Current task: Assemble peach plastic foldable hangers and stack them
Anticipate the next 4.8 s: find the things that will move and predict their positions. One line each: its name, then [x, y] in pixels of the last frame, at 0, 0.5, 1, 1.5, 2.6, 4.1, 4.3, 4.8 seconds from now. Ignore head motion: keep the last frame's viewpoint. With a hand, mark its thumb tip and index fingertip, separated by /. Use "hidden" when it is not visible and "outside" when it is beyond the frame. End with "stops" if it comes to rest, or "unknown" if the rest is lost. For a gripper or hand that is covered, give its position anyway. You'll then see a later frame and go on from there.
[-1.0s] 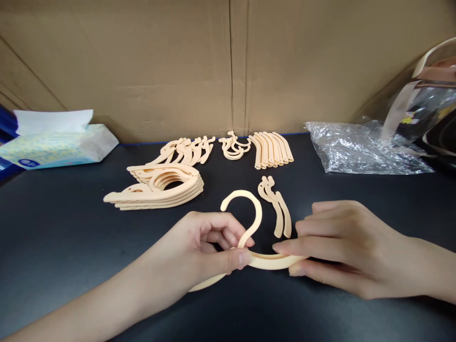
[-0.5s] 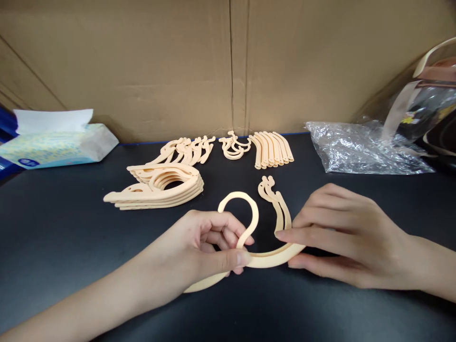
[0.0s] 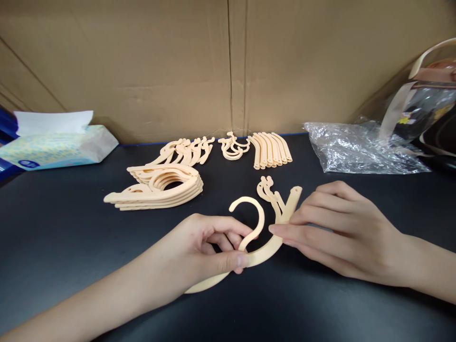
peach folding hanger body with hook: [248, 255] [258, 254] [284, 270] [304, 248] [314, 230] stops
peach notched hanger end piece: [279, 199] [279, 199] [279, 199] [279, 199] [274, 213] [236, 213] [236, 210] [236, 225]
peach notched hanger end piece: [273, 202] [273, 202] [273, 202] [273, 202] [264, 208] [227, 202] [226, 198] [223, 194]
left hand: [258, 264]/[260, 251] [260, 269]/[264, 265] [270, 298]/[270, 267] [260, 279]/[270, 264] [262, 341]/[280, 243] [243, 242]/[247, 233] [240, 238]/[248, 222] [238, 234]/[244, 219]
right hand: [288, 232]/[276, 230] [288, 243]/[264, 233] [292, 246]/[268, 243] [288, 224]/[285, 226] [289, 196]/[279, 188] [287, 190]/[279, 187] stops

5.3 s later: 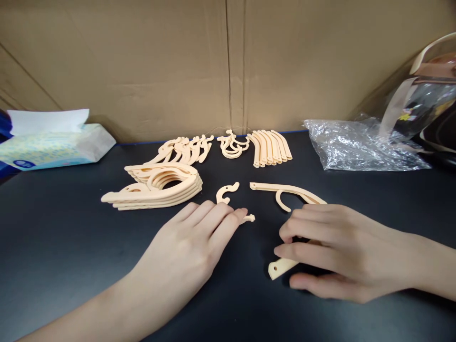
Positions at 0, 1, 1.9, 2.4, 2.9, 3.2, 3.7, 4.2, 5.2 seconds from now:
peach folding hanger body with hook: [306, 219] [305, 203] [301, 211] [299, 213] stops
peach notched hanger end piece: [242, 220] [242, 240] [245, 255] [250, 254] [255, 258] [257, 258] hidden hidden hidden
left hand: [223, 227]/[242, 216] [240, 241]/[245, 235] [252, 253]/[241, 270] [244, 250]/[242, 274] [237, 258]/[237, 283] [241, 259]/[238, 280] [257, 264]/[237, 279] [258, 265]/[237, 281] [265, 267]/[245, 283]
right hand: [293, 283]/[287, 260] [286, 240]/[284, 238] [281, 257]/[282, 253] [282, 260]/[281, 258] [280, 258]/[285, 263] [281, 261]/[290, 265] [278, 262]/[285, 264] [280, 264]/[287, 267] [281, 265]/[286, 264]

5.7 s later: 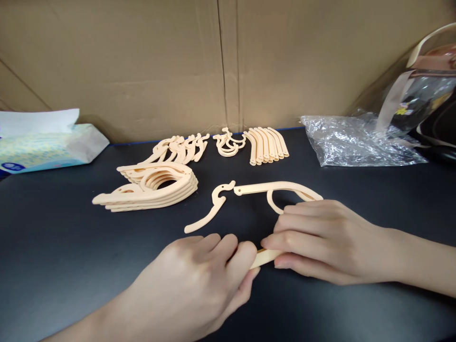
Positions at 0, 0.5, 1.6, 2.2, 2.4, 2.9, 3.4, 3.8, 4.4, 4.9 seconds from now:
peach folding hanger body with hook: [289, 209] [279, 228] [302, 234] [303, 234] [304, 234] [299, 234] [299, 234] [297, 234] [281, 243] [256, 256]
peach notched hanger end piece: hidden hidden [245, 286] [266, 238] [265, 236] [270, 240] [274, 248] [265, 256] [246, 215] [258, 211]
left hand: [254, 264]/[236, 282] [248, 261]/[231, 279] [238, 287]/[243, 290] [230, 257]/[269, 269] [225, 253]/[271, 262] [244, 276]/[261, 277] [254, 290]/[269, 276] [241, 274]/[271, 271] [238, 235]/[249, 232] [235, 234]/[251, 223]
right hand: [278, 259]/[273, 249] [288, 219]/[287, 223] [280, 204]/[269, 201] [282, 194]/[272, 192] [281, 194]/[271, 192] [280, 195]/[271, 192] [280, 204]/[267, 199] [279, 206]/[265, 200] [282, 223]/[267, 216] [286, 250]/[269, 244]

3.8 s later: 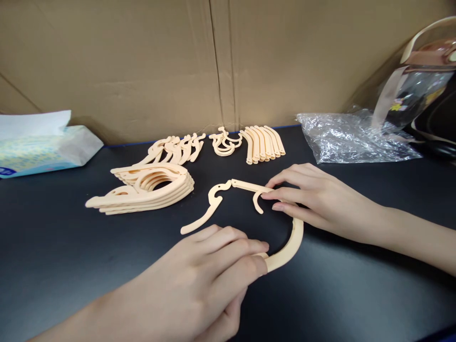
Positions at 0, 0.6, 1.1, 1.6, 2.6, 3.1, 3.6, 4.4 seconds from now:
peach folding hanger body with hook: [294, 233] [278, 242] [253, 256] [244, 249] [237, 246] [236, 245] [241, 258] [240, 249]
peach notched hanger end piece: [262, 256] [242, 215] [254, 211] [252, 215] [258, 220] [258, 220] [256, 221] [254, 222]
peach notched hanger end piece: [212, 206] [212, 206] [212, 206] [213, 194] [213, 195] [221, 206] [249, 223] [300, 199]
left hand: [238, 275]/[268, 271] [235, 235]/[246, 232] [231, 235]/[247, 223] [206, 219]/[227, 203] [209, 209]/[213, 198] [207, 207]/[215, 205] [231, 242]/[239, 245] [221, 239]/[255, 238]
right hand: [276, 205]/[262, 200] [278, 222]/[264, 215] [283, 250]/[265, 244] [279, 224]/[264, 220] [279, 236]/[275, 236] [279, 238]/[276, 240] [280, 280]/[243, 239] [283, 216]/[277, 210]

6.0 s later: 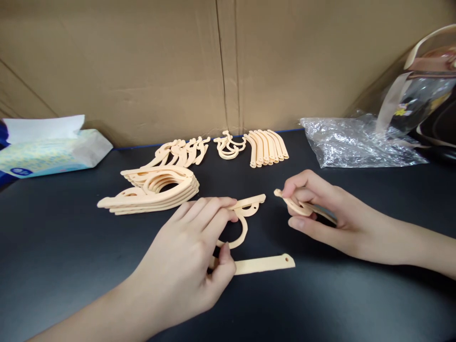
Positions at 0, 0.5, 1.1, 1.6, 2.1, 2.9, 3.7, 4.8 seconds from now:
peach folding hanger body with hook: [239, 242] [240, 242] [238, 233] [241, 230] [238, 237] [245, 236] [245, 239] [245, 240]
peach notched hanger end piece: [247, 210] [242, 206] [248, 207] [246, 202] [243, 203] [248, 218] [250, 223] [250, 223]
peach notched hanger end piece: [303, 208] [301, 215] [296, 211] [294, 218] [296, 226] [293, 230] [291, 241] [296, 245]
left hand: [220, 242]/[239, 226] [252, 274]/[268, 237] [241, 247]/[265, 229] [244, 245]/[251, 241] [247, 249]/[251, 231] [246, 251]/[245, 252] [246, 250]/[248, 252] [246, 254]/[249, 255]
right hand: [288, 218]/[288, 209] [288, 222]/[281, 217] [289, 215]/[285, 224] [287, 224]/[295, 239] [283, 237]/[289, 239] [284, 237]/[294, 242] [285, 240]/[291, 234] [284, 240]/[298, 240]

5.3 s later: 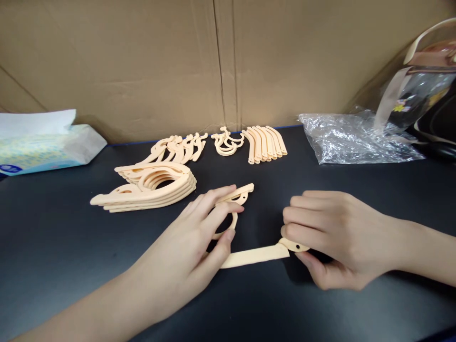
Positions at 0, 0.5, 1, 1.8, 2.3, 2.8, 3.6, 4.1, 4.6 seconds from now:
peach folding hanger body with hook: [229, 236] [228, 235] [227, 230] [228, 234] [228, 234] [229, 233] [231, 232] [233, 234] [239, 234]
peach notched hanger end piece: [238, 199] [235, 193] [233, 189] [231, 186] [231, 185] [232, 186] [235, 187] [247, 197] [248, 202]
peach notched hanger end piece: [296, 244] [273, 210] [270, 203] [267, 226] [262, 231] [263, 240] [264, 231] [259, 226] [261, 221]
left hand: [234, 231]/[245, 217] [233, 223]/[240, 205] [235, 229]/[238, 197] [258, 266]/[240, 189] [257, 266]/[238, 190] [258, 263]/[240, 190] [250, 254]/[242, 191] [252, 257]/[248, 194] [236, 236]/[248, 196]
right hand: [296, 247]/[302, 252] [291, 231]/[273, 229] [289, 218]/[278, 223] [291, 256]/[296, 252] [291, 252]/[290, 258] [293, 252]/[283, 261] [288, 241]/[274, 248] [285, 234]/[267, 234] [287, 223]/[269, 228]

